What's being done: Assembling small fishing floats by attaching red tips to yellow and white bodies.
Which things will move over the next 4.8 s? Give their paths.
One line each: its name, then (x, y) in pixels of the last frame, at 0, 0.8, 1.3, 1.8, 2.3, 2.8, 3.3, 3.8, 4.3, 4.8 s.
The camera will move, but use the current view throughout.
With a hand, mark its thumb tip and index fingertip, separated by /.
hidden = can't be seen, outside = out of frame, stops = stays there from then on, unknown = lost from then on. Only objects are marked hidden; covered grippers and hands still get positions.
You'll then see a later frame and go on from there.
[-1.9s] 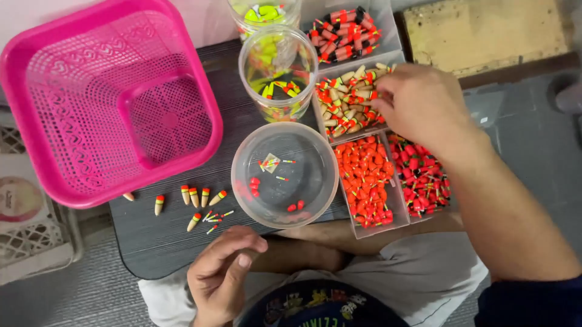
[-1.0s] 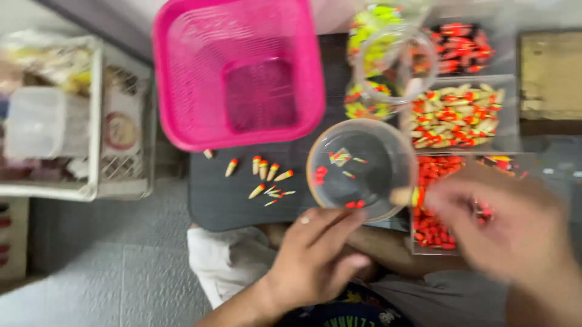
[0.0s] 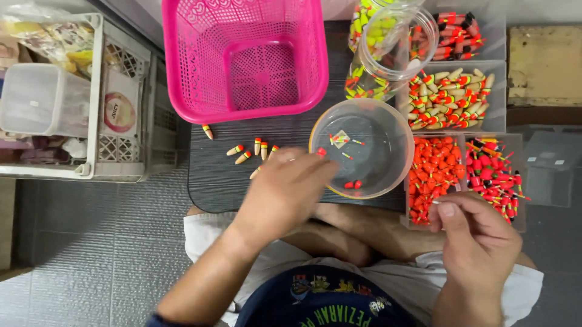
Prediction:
small red float bead: hidden hidden (375, 163) (378, 175) (374, 170) (383, 186) (425, 206) hidden hidden hidden
thin striped float tip: (436, 202) (456, 196) (395, 168) (390, 178) hidden hidden hidden hidden hidden hidden
left hand: (321, 173)/(336, 172) (344, 148)/(352, 158) (370, 164)/(372, 156) (375, 180)/(373, 168) (368, 174)/(368, 167) (378, 191)/(380, 190) (325, 203)/(339, 173) (332, 174)/(331, 180) (337, 160)/(340, 167) (371, 161)/(374, 159)
right hand: (446, 203)/(441, 205) (465, 200)/(461, 194) (404, 166)/(397, 165) (398, 175)/(392, 180) (388, 170)/(380, 168) (409, 174)/(377, 150) (430, 203)/(430, 168) (519, 196)/(523, 177) (546, 204)/(546, 198) (475, 117)/(464, 111)

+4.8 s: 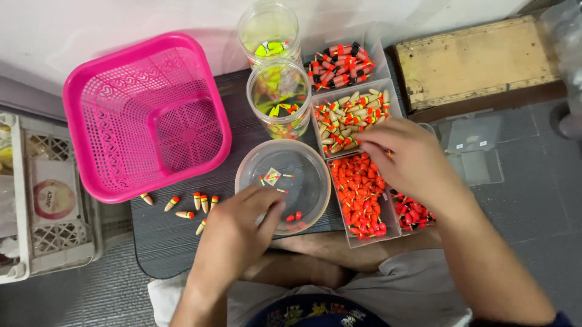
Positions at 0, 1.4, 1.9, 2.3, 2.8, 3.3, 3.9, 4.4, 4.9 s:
small red float bead: hidden (274, 246) (270, 247) (264, 249) (268, 248) (261, 252) (265, 252) stops
left hand: (281, 205)/(284, 202) (277, 252)/(277, 244) (274, 252)/(272, 245) (265, 252)/(265, 248) (268, 253)/(269, 247) (261, 256)/(261, 251) (269, 258)/(266, 248) stops
right hand: (365, 142)/(356, 138) (317, 126)/(321, 128) (337, 131)/(334, 127) (337, 139)/(335, 138) (345, 138)/(341, 141) (372, 124)/(375, 132) (375, 124)/(377, 137) (354, 133)/(351, 135) (337, 137)/(341, 143)

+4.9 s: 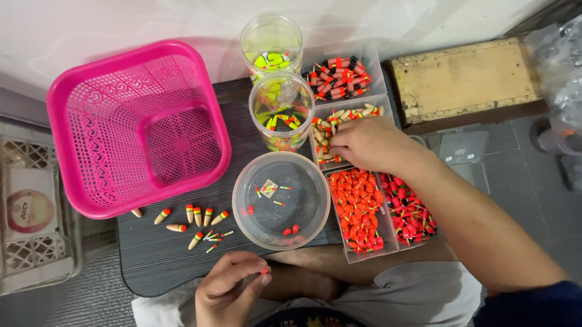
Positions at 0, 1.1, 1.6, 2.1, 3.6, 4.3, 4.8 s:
cream float body with orange and yellow bands: hidden (351, 209) (290, 251) (278, 257) hidden hidden (280, 243)
small red float bead: (266, 271) (271, 259) (289, 246) (270, 250) (270, 258) (280, 265) (280, 268)
thin striped float tip: hidden hidden hidden hidden (289, 253) (285, 266) (287, 249)
left hand: (270, 277)/(267, 269) (268, 264)/(275, 249) (283, 252)/(292, 229) (264, 257)/(274, 235) (264, 267)/(278, 253) (279, 266)/(281, 256) (279, 257)/(281, 244)
right hand: (336, 149)/(339, 155) (368, 218)/(367, 204) (303, 256)/(295, 247) (288, 265)/(282, 259) (297, 255)/(286, 252) (290, 264)/(288, 266) (308, 241)/(288, 242)

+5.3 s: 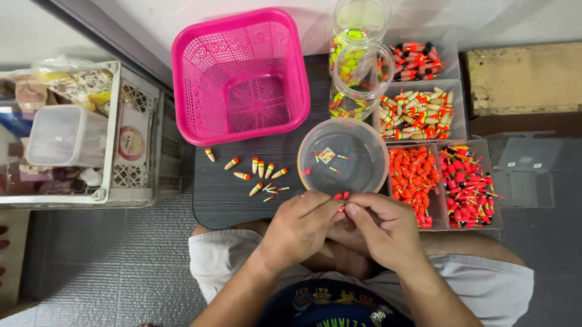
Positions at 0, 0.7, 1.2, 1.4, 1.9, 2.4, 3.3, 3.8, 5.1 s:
cream float body with orange and yellow bands: (321, 199) (297, 205) (268, 200) (239, 189) (223, 176) (229, 172) stops
small red float bead: (342, 210) (423, 196) hidden hidden hidden hidden hidden hidden hidden
thin striped float tip: (385, 191) (425, 191) hidden hidden hidden hidden hidden hidden hidden
left hand: (339, 214)/(343, 204) (294, 204)/(306, 192) (269, 210)/(269, 189) (240, 197)/(228, 179) (223, 185)/(213, 168) (209, 182)/(202, 171) (227, 188)/(221, 177) (234, 193)/(231, 184) (348, 227)/(347, 220)
right hand: (349, 206)/(341, 211) (432, 197)/(432, 193) (483, 199)/(491, 188) (494, 208)/(497, 201) (489, 218)/(489, 210) (486, 155)/(484, 149) (453, 124)/(439, 130) (451, 128)/(429, 130) (416, 179)/(412, 167)

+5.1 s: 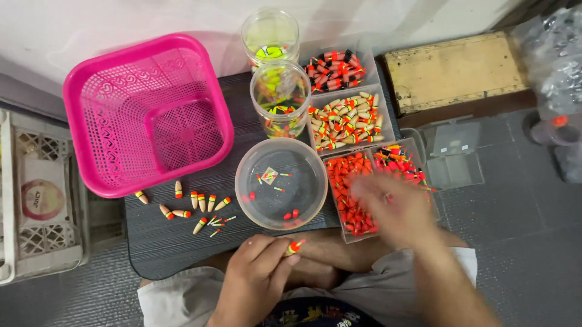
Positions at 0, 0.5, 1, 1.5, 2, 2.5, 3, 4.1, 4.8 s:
cream float body with orange and yellow bands: (291, 249) (275, 263) (277, 260) (274, 257) (290, 225) (376, 138) hidden hidden hidden
thin striped float tip: (301, 243) (283, 258) (286, 256) (282, 252) (300, 220) (353, 176) (399, 138) (370, 237) (335, 218)
left hand: (295, 254)/(292, 246) (278, 270)/(280, 256) (282, 265)/(282, 252) (279, 262)/(280, 248) (289, 231)/(291, 214) (371, 150)/(373, 132) (353, 150)/(350, 120) (273, 203)/(265, 211) (288, 200)/(285, 210)
right hand: (355, 189)/(351, 176) (358, 131)/(363, 138) (357, 138)/(352, 138) (350, 140)/(353, 152) (371, 125)/(372, 127) (385, 139)/(385, 139) (409, 138)/(405, 140) (378, 239)/(379, 234) (345, 218)/(338, 217)

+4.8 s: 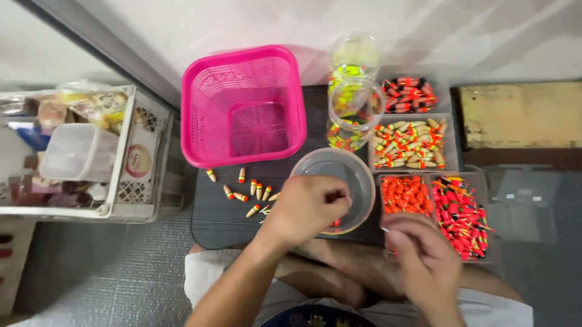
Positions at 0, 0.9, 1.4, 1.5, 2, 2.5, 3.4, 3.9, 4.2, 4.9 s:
cream float body with orange and yellow bands: (253, 210) (253, 210) (253, 210) (253, 210) (253, 210) (253, 210) (252, 207) (244, 217) (242, 222) (270, 252)
small red float bead: hidden (324, 210) (325, 209) (321, 206) (341, 226) hidden hidden hidden hidden hidden
thin striped float tip: (385, 229) (328, 218) hidden hidden hidden hidden hidden hidden hidden hidden
thin striped float tip: (279, 211) (279, 211) (279, 211) (279, 211) (279, 211) (279, 211) (279, 211) (282, 221) (283, 228) (289, 247)
left hand: (343, 202)/(338, 211) (321, 214)/(322, 207) (322, 212)/(322, 206) (319, 210)/(318, 203) (340, 229)/(338, 226) (264, 238)/(289, 210) (252, 215)/(247, 215) (245, 223)/(242, 217) (241, 227)/(241, 218) (269, 254)/(272, 246)
right hand: (394, 231)/(387, 229) (337, 219)/(333, 219) (335, 217)/(330, 218) (363, 207)/(343, 198) (351, 229)/(345, 225) (503, 217)/(497, 219) (379, 223)/(384, 216) (278, 224)/(277, 208) (283, 229)/(284, 221) (289, 247)/(290, 244)

